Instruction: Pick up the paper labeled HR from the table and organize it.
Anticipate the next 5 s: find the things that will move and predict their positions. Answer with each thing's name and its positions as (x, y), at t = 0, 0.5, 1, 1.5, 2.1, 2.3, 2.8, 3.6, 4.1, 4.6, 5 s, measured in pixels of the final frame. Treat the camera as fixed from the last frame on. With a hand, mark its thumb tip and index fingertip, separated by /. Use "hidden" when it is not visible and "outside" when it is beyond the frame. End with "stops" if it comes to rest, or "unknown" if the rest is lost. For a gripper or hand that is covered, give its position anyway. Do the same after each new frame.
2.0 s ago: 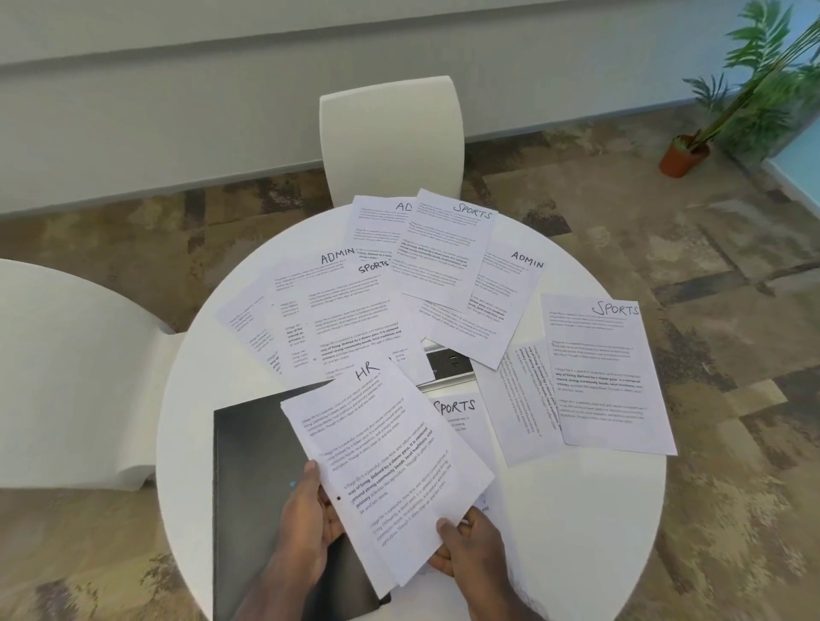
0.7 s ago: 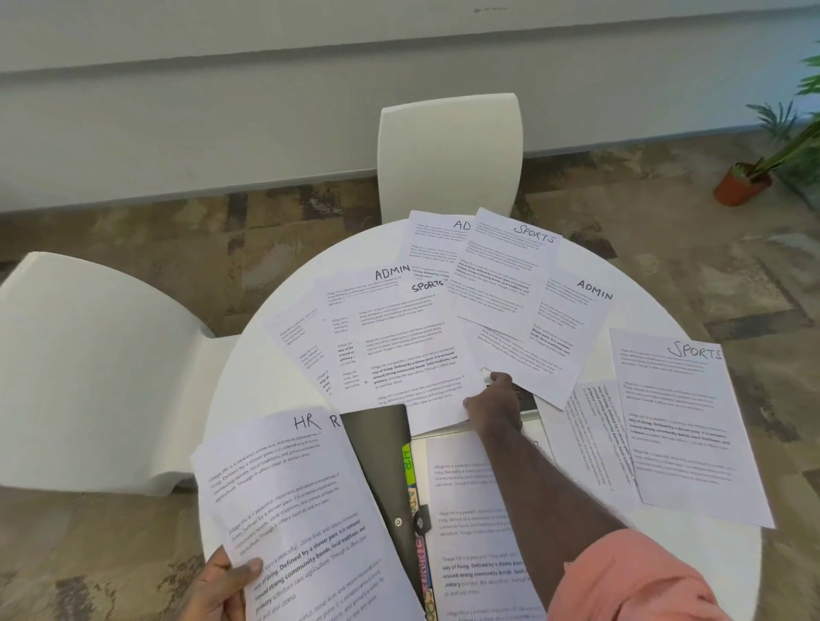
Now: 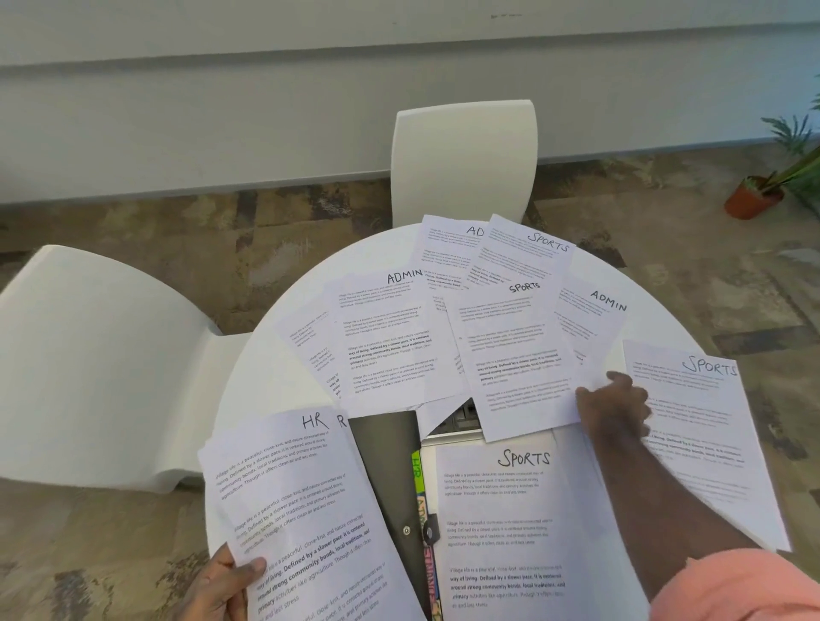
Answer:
stack of HR papers: (314, 540) (313, 534) (304, 533) (307, 523) (310, 512) (298, 516) (261, 521) (259, 503) (282, 505) (393, 573) (483, 590)
SPORTS paper sheet: (515, 359) (487, 381) stops
ADMIN paper sheet: (395, 342) (395, 342) (388, 336) (409, 271) (521, 291) (529, 346) stops
HR paper sheet: (315, 346) (315, 346) (315, 346) (315, 346) (315, 346) (315, 346) (317, 331) (317, 330) (326, 291) (668, 479) outside
left hand: (264, 573)/(274, 537) (269, 595)/(286, 559) (263, 595)/(277, 563) (264, 586)/(275, 554) (261, 564)/(276, 529) (248, 575)/(261, 535) (218, 587)/(234, 545) (220, 574)/(220, 545) (255, 555)/(267, 514) (367, 555)/(324, 476) (433, 589)/(459, 561)
right hand: (583, 395)/(605, 383) (341, 410)/(345, 364) (360, 404)/(362, 358) (464, 266)/(448, 234) (558, 355)/(538, 320) (505, 401)/(508, 378) (341, 398)/(333, 381) (342, 378)/(337, 375) (400, 306)/(403, 309) (697, 515)/(683, 488) outside

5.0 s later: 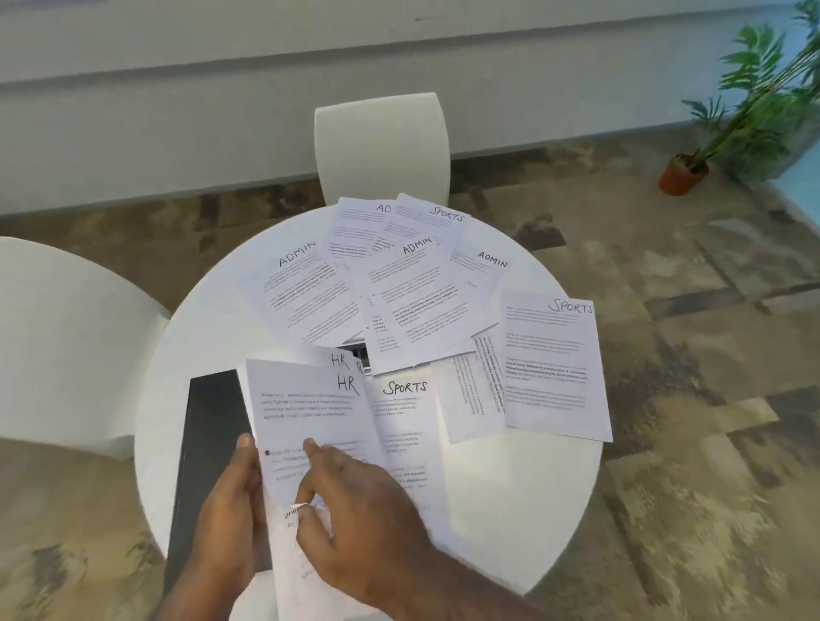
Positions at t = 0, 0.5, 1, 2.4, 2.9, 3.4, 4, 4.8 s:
stack of HR papers: (307, 448) (347, 480) (318, 458) (263, 479) (232, 495) (203, 497) (342, 460) (362, 429)
HR paper sheet: (320, 455) (364, 484) (324, 461) (266, 477) (235, 494) (205, 496) (347, 458) hidden
HR paper sheet: (471, 384) (471, 384) (481, 380) (429, 427) (422, 493) (403, 502) (487, 285) (367, 417)
SPORTS paper sheet: (553, 364) (553, 364) (553, 364) (519, 382) (503, 387) (511, 371) stops
left hand: (259, 440)/(296, 433) (304, 464)/(306, 442) (270, 437)/(264, 418) (212, 462)/(213, 437) (174, 460)/(174, 447) (142, 472)/(146, 465) (286, 419)/(284, 373) (314, 397)/(318, 368)
right hand: (303, 505)/(301, 481) (316, 530)/(313, 494) (463, 435)/(475, 390) (446, 476)/(429, 466) (445, 554)/(419, 557) (465, 492)/(438, 485) (519, 298)/(518, 277) (470, 410)/(470, 349)

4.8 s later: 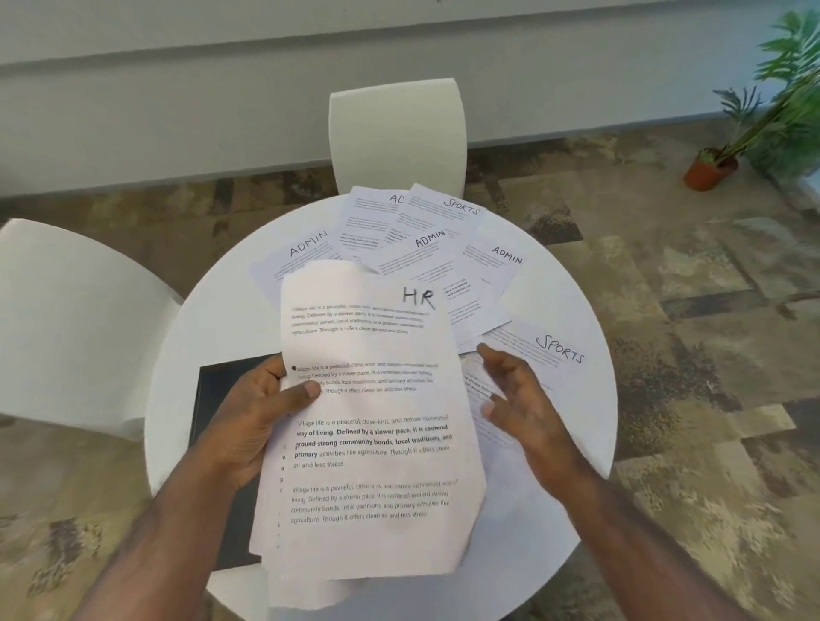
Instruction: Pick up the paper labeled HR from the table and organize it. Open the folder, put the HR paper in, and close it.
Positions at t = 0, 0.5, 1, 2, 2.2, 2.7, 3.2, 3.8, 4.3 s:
stack of HR papers: (369, 429) (376, 409) (369, 393) (393, 382) (393, 392) (390, 389) (462, 356) (500, 406) (453, 425)
black folder with tabs: (233, 448) (233, 448) (233, 448) (233, 448) (233, 448) (233, 448) (233, 448) (233, 448) (178, 453)
HR paper sheet: (374, 423) (378, 412) (371, 393) (393, 382) (393, 392) (390, 389) (462, 356) (500, 406) (453, 425)
left hand: (321, 396)/(326, 365) (335, 369)/(324, 314) (311, 362)/(308, 309) (351, 381)/(346, 367) (356, 401)/(357, 375) (354, 395)/(351, 373) (283, 401)/(271, 383) (320, 457)/(277, 428) (259, 441)/(269, 409)
right hand: (480, 415)/(482, 351) (444, 391)/(432, 374) (439, 444)/(420, 386) (436, 393)/(428, 373) (432, 404)/(434, 376) (421, 396)/(429, 369) (491, 349)/(501, 340) (523, 405)/(531, 387) (477, 404)/(482, 383)

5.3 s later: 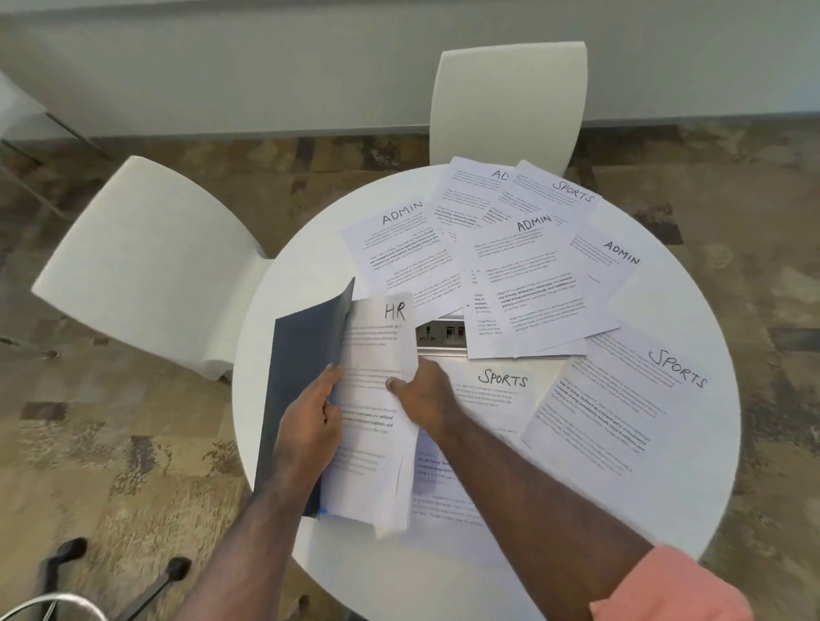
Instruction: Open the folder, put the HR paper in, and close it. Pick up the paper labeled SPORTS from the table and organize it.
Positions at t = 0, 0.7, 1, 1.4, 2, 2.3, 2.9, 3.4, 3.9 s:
stack of HR papers: (372, 410) (363, 403) (364, 401) (361, 395) hidden hidden hidden hidden hidden
black folder with tabs: (305, 403) (317, 398) (318, 399) (319, 396) (332, 412) (318, 411) stops
HR paper sheet: (372, 410) (363, 403) (364, 401) (361, 395) hidden hidden hidden hidden hidden
SPORTS paper sheet: (615, 410) (615, 410) (615, 410) (615, 410) (615, 410) (615, 410) (622, 413) (656, 420) (726, 435)
SPORTS paper sheet: (468, 455) (468, 455) (468, 455) (468, 455) (468, 455) (468, 455) (486, 459) (495, 468) (513, 455)
left hand: (323, 405)/(336, 365) (331, 397)/(333, 356) (344, 395)/(340, 358) (348, 389)/(336, 353) (387, 416)/(391, 383) (410, 417)/(421, 367) (466, 458)/(441, 384) (457, 459)/(455, 393) (460, 435)/(478, 415)
right hand: (388, 380)/(394, 365) (381, 376)/(387, 360) (382, 388)/(387, 378) (381, 390)/(389, 386) (493, 408)/(485, 398) (609, 465)/(607, 447) (612, 476)/(692, 464) (646, 499)/(722, 487) (724, 519)/(721, 508)

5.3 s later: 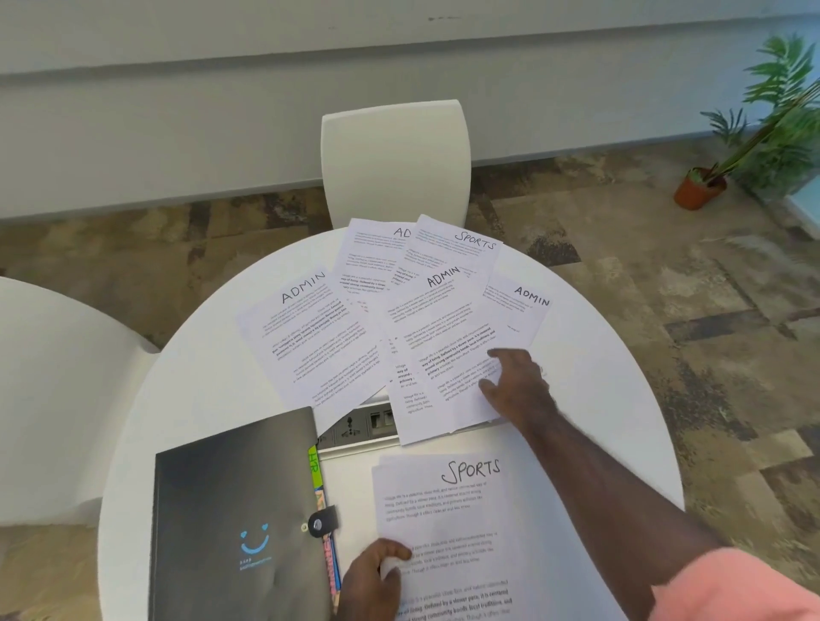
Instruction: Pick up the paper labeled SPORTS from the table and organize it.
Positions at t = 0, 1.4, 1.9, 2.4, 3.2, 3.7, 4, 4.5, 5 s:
SPORTS paper sheet: (410, 387) (410, 387) (410, 387) (436, 351) (365, 315) (342, 499) (337, 495) (335, 491) (332, 498)
ADMIN paper sheet: (446, 343) hidden (580, 422) stops
SPORTS paper sheet: (455, 557) hidden (444, 544) (387, 548) (341, 511) hidden hidden hidden hidden
SPORTS paper sheet: (452, 252) (452, 252) (452, 252) (452, 252) (452, 252) (452, 252) (452, 252) (430, 273) (432, 265)

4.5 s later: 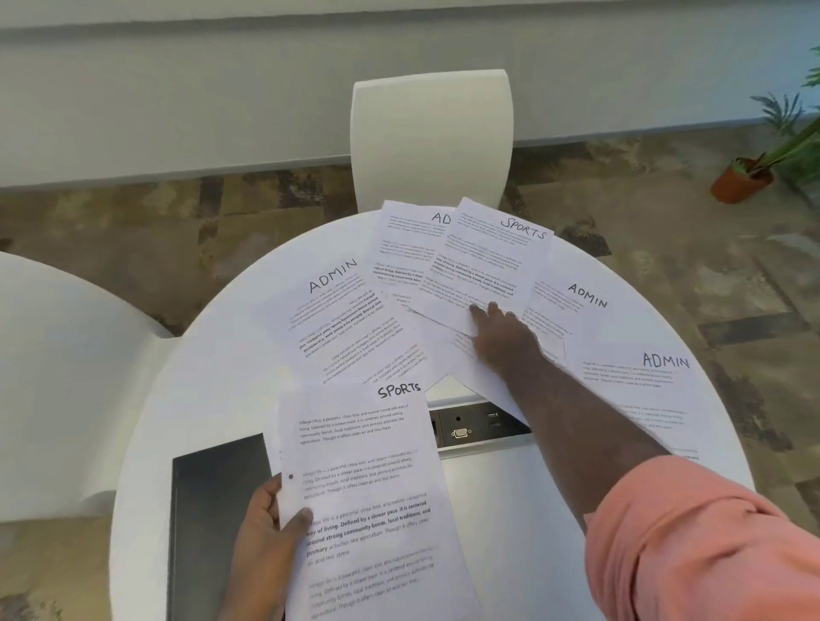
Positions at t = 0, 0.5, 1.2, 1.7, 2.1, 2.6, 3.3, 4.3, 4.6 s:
SPORTS paper sheet: (369, 506) (366, 522) (436, 549) (472, 587) hidden hidden hidden hidden hidden
SPORTS paper sheet: (483, 266) (491, 260) outside outside outside outside outside hidden hidden
left hand: (306, 516)/(295, 481) (299, 522)/(276, 472) (272, 514)/(322, 502) (321, 596)/(329, 568) (360, 604)/(363, 550) (424, 579)/(394, 498) (456, 585)/(440, 532) outside/(435, 591) outside/(440, 619)
right hand: (486, 332)/(479, 307) (505, 308)/(490, 278) outside outside (536, 566)/(501, 500) (569, 567)/(557, 526) (558, 564)/(579, 515) (556, 591)/(562, 544) (547, 613)/(569, 574)

